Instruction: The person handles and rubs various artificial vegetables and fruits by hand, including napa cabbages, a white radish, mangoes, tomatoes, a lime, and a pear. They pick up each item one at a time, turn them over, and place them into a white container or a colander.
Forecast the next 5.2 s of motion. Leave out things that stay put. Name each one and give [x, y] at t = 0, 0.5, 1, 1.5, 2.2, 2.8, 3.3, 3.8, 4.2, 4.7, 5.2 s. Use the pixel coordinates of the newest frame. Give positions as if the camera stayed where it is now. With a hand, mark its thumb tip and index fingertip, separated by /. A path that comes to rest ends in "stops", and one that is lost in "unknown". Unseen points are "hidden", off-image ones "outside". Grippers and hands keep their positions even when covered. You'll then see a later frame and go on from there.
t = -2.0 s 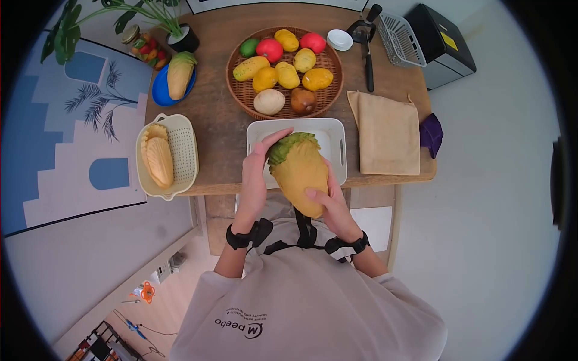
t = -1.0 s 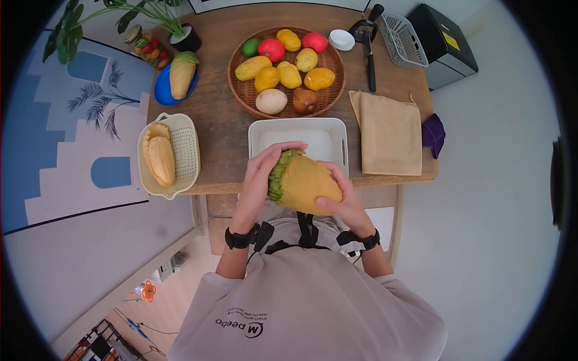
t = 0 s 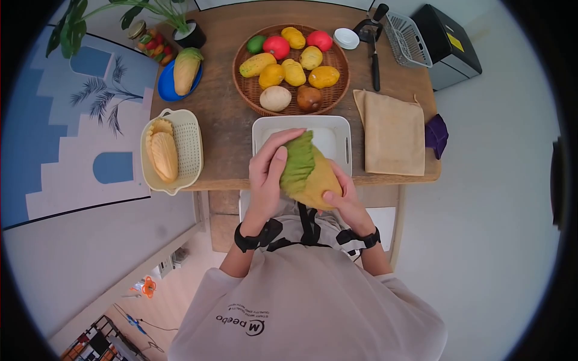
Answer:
green-tipped napa cabbage: [309, 173] [309, 176] [307, 174] [312, 165] [292, 163] [170, 139] [185, 141] [185, 149] stops
green-tipped napa cabbage: [187, 71] [187, 71] [187, 71] [187, 71] [187, 71] [187, 71] [187, 71] [187, 69] [186, 67] [253, 89] [297, 142]
left hand: [284, 147]/[302, 134] [282, 154]/[305, 137] [286, 151]/[301, 133] [292, 154]/[301, 136] [262, 161]/[293, 148] [183, 137]/[151, 132] [196, 143]/[173, 130] [190, 74]/[164, 57] [198, 72]/[169, 54] [240, 98]/[255, 83] [268, 152]/[289, 141]
right hand: [320, 194]/[314, 162] [332, 187]/[309, 168] [328, 183]/[308, 164] [337, 172]/[309, 167] [277, 195]/[285, 158] [305, 180]/[302, 160] [309, 164]/[306, 147] [305, 162]/[304, 156] [306, 160]/[306, 154] [314, 156]/[316, 136] [295, 183]/[288, 161]

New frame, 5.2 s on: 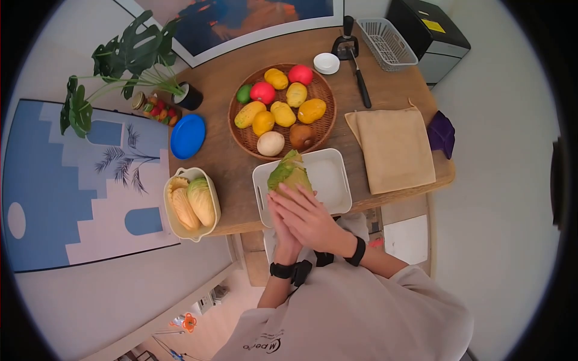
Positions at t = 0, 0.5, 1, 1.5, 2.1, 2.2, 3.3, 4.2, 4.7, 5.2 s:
green-tipped napa cabbage: [291, 183] [308, 189] [309, 197] [301, 193] [300, 192] [299, 193] [308, 190] [307, 189] [304, 194] [300, 197]
left hand: [267, 197]/[287, 182] [286, 194]/[310, 177] [281, 199]/[300, 185] [282, 192]/[303, 179] [284, 192]/[306, 181] [282, 193]/[304, 181] [284, 188]/[306, 180] [289, 195]/[300, 182] [282, 189]/[305, 179] [281, 191]/[300, 180]
right hand: [290, 223]/[278, 205] [312, 234]/[299, 216] [307, 228]/[298, 210] [293, 228]/[284, 214] [286, 233]/[278, 217] [288, 224]/[284, 207] [291, 237]/[285, 230] [294, 239]/[284, 226] [291, 220]/[284, 204] [294, 216]/[290, 199]

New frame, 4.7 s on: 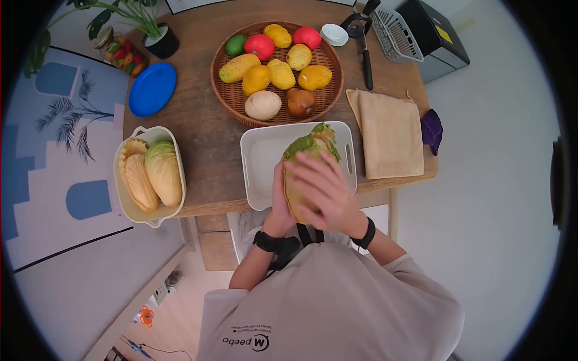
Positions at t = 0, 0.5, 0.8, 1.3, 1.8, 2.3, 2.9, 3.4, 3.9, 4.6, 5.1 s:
green-tipped napa cabbage: [309, 171] [303, 174] [302, 172] [302, 168] [302, 170] [300, 172] [307, 172] [306, 171] [305, 173] [305, 174] [294, 172]
left hand: [279, 162]/[307, 153] [273, 165]/[300, 153] [273, 166]/[300, 153] [270, 166]/[301, 153] [277, 161]/[307, 152] [277, 170]/[301, 154] [280, 163]/[307, 153] [276, 169]/[302, 155] [273, 166]/[303, 154] [274, 164]/[310, 152] [255, 169]/[274, 144]
right hand: [299, 202]/[293, 182] [304, 198]/[303, 176] [302, 200]/[300, 177] [292, 220]/[284, 201] [292, 225]/[286, 200] [302, 199]/[300, 175] [295, 219]/[294, 198] [294, 225]/[287, 198] [297, 209]/[296, 185] [295, 221]/[291, 193] [302, 210]/[318, 163]

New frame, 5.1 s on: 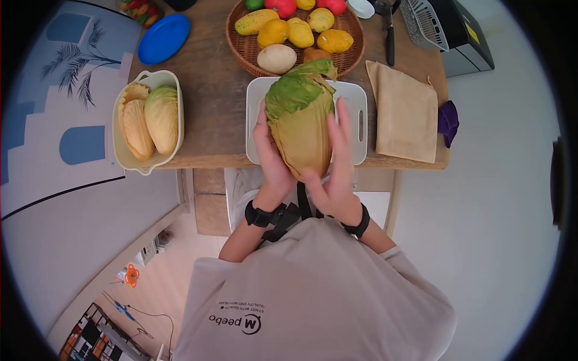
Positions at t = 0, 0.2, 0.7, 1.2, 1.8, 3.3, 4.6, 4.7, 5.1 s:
green-tipped napa cabbage: [301, 121] [300, 107] [317, 125] [317, 148] [307, 153] [324, 136] [307, 134] [311, 125] [342, 110]
left hand: [258, 114]/[283, 92] [253, 104]/[270, 74] [281, 105]/[299, 85] [289, 109]/[316, 96] [269, 107]/[302, 89] [284, 111]/[291, 89] [267, 102]/[292, 90] [266, 103]/[289, 82] [312, 125]/[305, 78]
right hand: [304, 165]/[329, 112] [299, 163]/[332, 103] [319, 164]/[337, 112] [326, 183]/[337, 123] [321, 194]/[331, 128] [328, 177]/[342, 120] [293, 181]/[321, 122] [297, 173]/[327, 119] [342, 147]/[340, 116]

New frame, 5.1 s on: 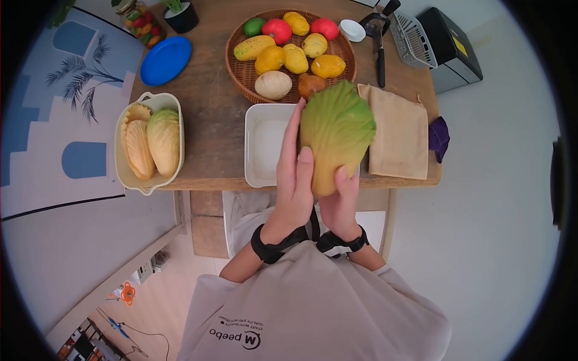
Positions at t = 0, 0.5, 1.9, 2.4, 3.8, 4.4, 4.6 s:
green-tipped napa cabbage: [335, 135] [348, 136] [334, 147] [324, 160] [328, 152] [312, 171] [319, 161]
left hand: [308, 151]/[301, 107] [315, 161]/[306, 105] [291, 144]/[310, 108] [291, 141]/[307, 114] [311, 151]/[324, 127] [309, 163]/[324, 141] [313, 164]/[329, 142]
right hand: [335, 170]/[333, 141] [347, 176]/[342, 140] [316, 198]/[346, 140] [318, 199]/[338, 147] [318, 187]/[341, 134] [314, 198]/[318, 152] [316, 191]/[329, 141]

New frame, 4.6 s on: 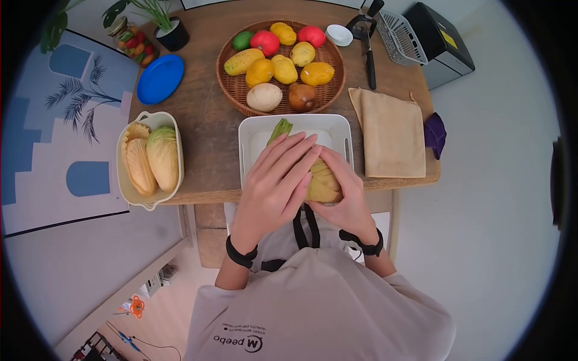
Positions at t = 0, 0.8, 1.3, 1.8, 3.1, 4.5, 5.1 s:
green-tipped napa cabbage: [309, 169] [294, 176] [286, 168] [284, 167] [279, 162] [306, 143] [292, 147]
left hand: [302, 173]/[316, 151] [286, 161]/[291, 132] [249, 156]/[263, 136] [254, 158]/[267, 138] [249, 160]/[269, 139] [263, 161]/[265, 125] [257, 156]/[266, 127]
right hand: [310, 198]/[318, 149] [283, 212]/[302, 155] [282, 194]/[315, 140] [282, 183]/[295, 135] [280, 196]/[276, 162] [304, 180]/[348, 128] [281, 189]/[307, 149]

